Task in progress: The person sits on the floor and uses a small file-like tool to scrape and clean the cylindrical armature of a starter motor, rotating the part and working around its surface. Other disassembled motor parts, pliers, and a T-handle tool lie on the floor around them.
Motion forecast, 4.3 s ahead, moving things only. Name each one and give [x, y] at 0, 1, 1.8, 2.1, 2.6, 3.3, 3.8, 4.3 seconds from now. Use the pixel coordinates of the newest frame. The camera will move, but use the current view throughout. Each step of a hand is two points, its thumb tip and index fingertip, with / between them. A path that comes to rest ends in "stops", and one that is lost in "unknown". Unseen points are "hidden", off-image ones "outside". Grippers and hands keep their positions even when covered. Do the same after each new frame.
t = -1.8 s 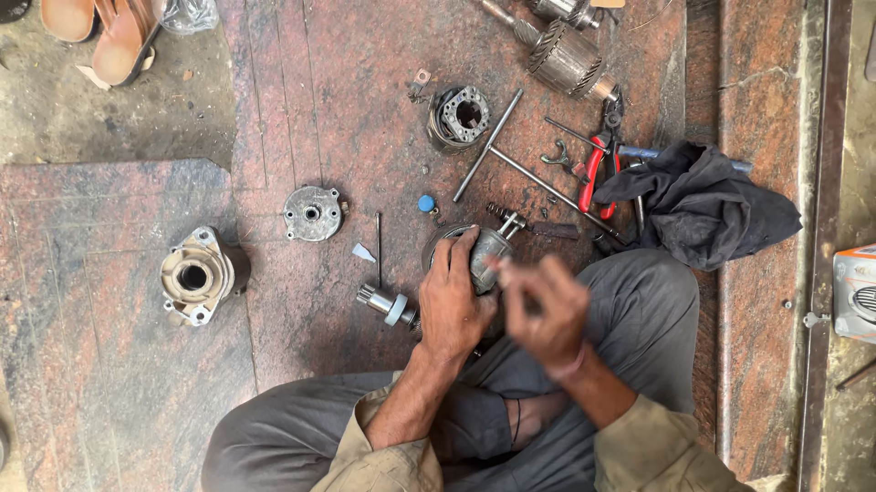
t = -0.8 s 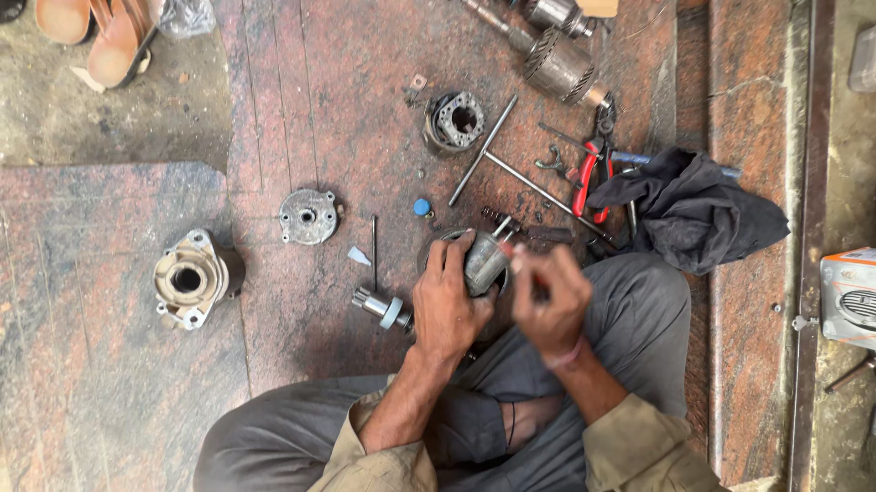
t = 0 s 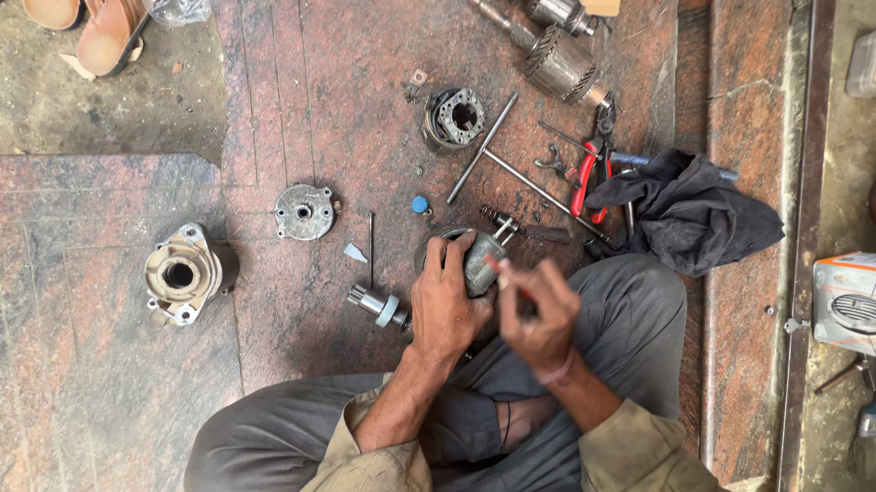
grey metal cylinder with studs: [482, 261] [497, 254] [502, 249] [505, 249] [500, 254] stops
small red scraping blade: [506, 276] [528, 268] [509, 291] [512, 287] [513, 280] [533, 264] [536, 267] [533, 273]
left hand: [490, 284]/[470, 232] [497, 286]/[485, 225] [496, 284]/[479, 228] [500, 288]/[482, 226] [500, 283]/[481, 228] [499, 280]/[480, 231] [504, 279]/[481, 232] [509, 277]/[480, 230]
right hand: [511, 271]/[505, 262] [528, 270]/[527, 255] [510, 290]/[506, 276] [516, 281]/[514, 271] [519, 275]/[516, 271] [529, 268]/[528, 259] [532, 266]/[530, 262] [525, 273]/[528, 264]

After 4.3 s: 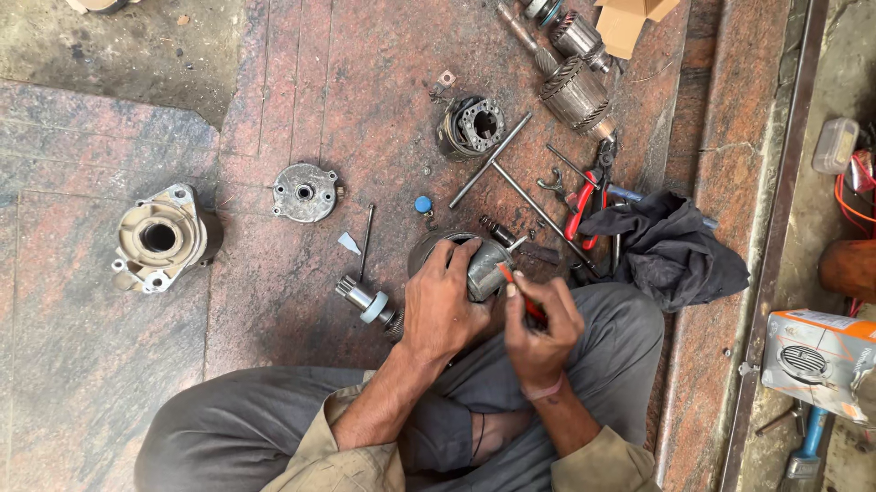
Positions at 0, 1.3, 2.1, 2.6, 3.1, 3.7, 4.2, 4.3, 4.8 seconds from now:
small red scraping blade: [519, 290] [498, 297] [499, 292] [497, 295] [494, 299] [496, 293] [511, 284] [519, 276] [518, 278]
right hand: [511, 288]/[516, 280] [498, 289]/[500, 279] [498, 288]/[498, 277] [497, 290]/[497, 279] [493, 293]/[495, 281] [497, 287]/[497, 276] [512, 280]/[512, 274] stops

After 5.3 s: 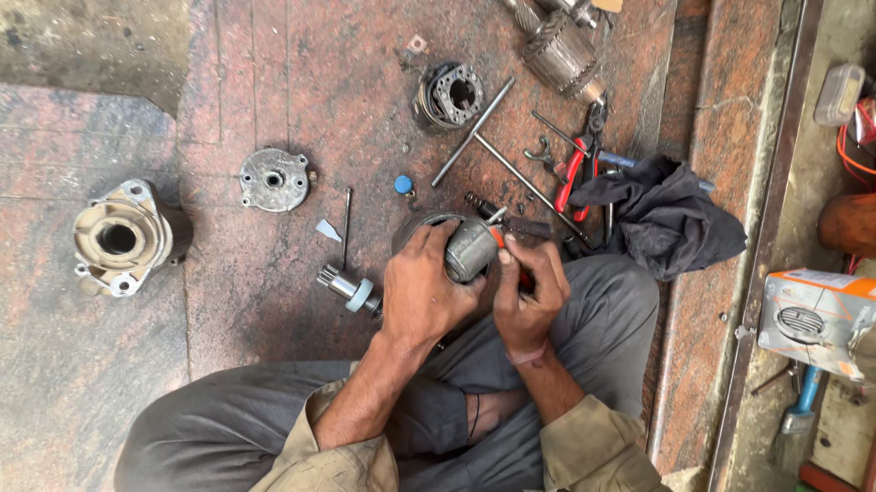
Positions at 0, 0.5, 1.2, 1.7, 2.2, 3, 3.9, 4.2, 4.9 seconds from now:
grey metal cylinder with studs: [469, 249] [462, 253] [452, 272] [456, 287] [460, 278] [463, 257] stops
small red scraping blade: [509, 256] [502, 260] [541, 271] [528, 283] [501, 286] [470, 295] [488, 281] [501, 261] [482, 268]
left hand: [481, 273]/[453, 222] [476, 280]/[447, 225] [465, 298]/[444, 247] [469, 314]/[445, 250] [465, 311]/[446, 242] [465, 278]/[448, 231] [468, 271]/[452, 221] stops
right hand: [506, 260]/[506, 254] [500, 263]/[500, 254] [545, 273]/[549, 267] [534, 289]/[536, 274] [502, 288]/[505, 271] [480, 280]/[478, 276] [490, 272]/[488, 270] [501, 265]/[499, 254] [492, 262]/[489, 249]

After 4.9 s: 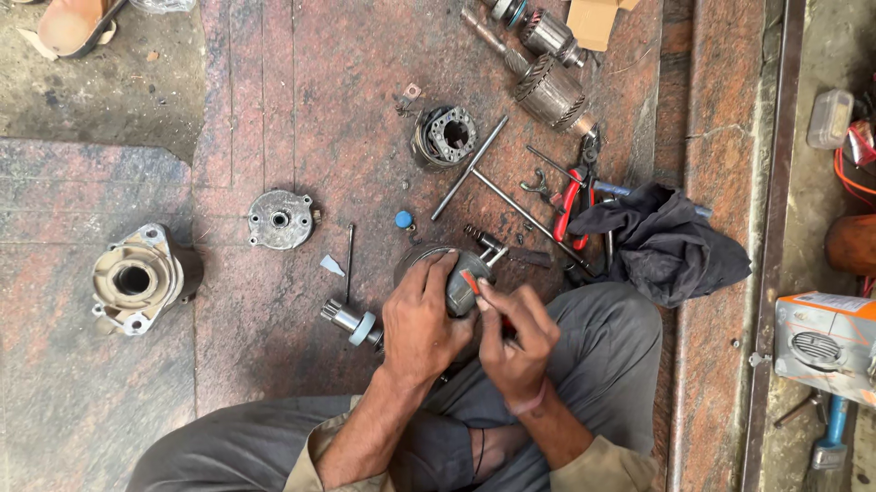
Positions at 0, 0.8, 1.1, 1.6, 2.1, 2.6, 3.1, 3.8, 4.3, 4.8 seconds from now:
small red scraping blade: [485, 298] [484, 306] [478, 317] [494, 298] [492, 306] [504, 289] [500, 291] [487, 311] [488, 308] [486, 323]
left hand: [474, 305]/[454, 252] [469, 298]/[455, 255] [468, 303]/[454, 257] [455, 310]/[453, 256] [467, 306]/[452, 252] [463, 304]/[452, 254] [469, 301]/[452, 259] [477, 302]/[456, 256] [479, 295]/[453, 252] [480, 290]/[450, 249]
right hand: [494, 292]/[491, 279] [489, 298]/[485, 288] [488, 300]/[483, 291] [491, 300]/[489, 289] [485, 307]/[486, 296] [495, 294]/[495, 291] [497, 297]/[495, 295] [497, 297]/[498, 294] [493, 298]/[491, 295] [487, 306]/[485, 305]

